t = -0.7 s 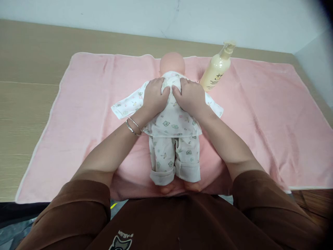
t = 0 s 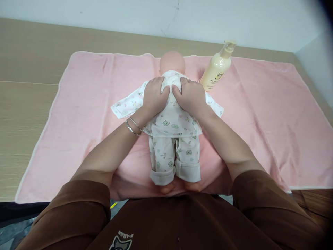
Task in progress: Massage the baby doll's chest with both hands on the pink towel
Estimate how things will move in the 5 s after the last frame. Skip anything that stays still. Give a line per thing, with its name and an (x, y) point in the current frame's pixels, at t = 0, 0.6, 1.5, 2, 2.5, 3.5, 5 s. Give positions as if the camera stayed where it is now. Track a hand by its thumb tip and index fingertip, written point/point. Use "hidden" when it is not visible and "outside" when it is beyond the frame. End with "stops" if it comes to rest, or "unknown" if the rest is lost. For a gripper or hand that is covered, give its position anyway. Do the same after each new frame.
left hand: (167, 86)/(167, 80) (167, 83)/(166, 85) (170, 90)/(168, 86) (171, 95)/(169, 86) (168, 89)/(168, 91) (173, 86)/(169, 88) (171, 91)/(172, 91)
right hand: (174, 84)/(179, 86) (176, 88)/(179, 93) (175, 86)/(178, 81) (173, 92)/(178, 86) (175, 89)/(179, 92) (175, 88)/(177, 93) (180, 85)/(178, 85)

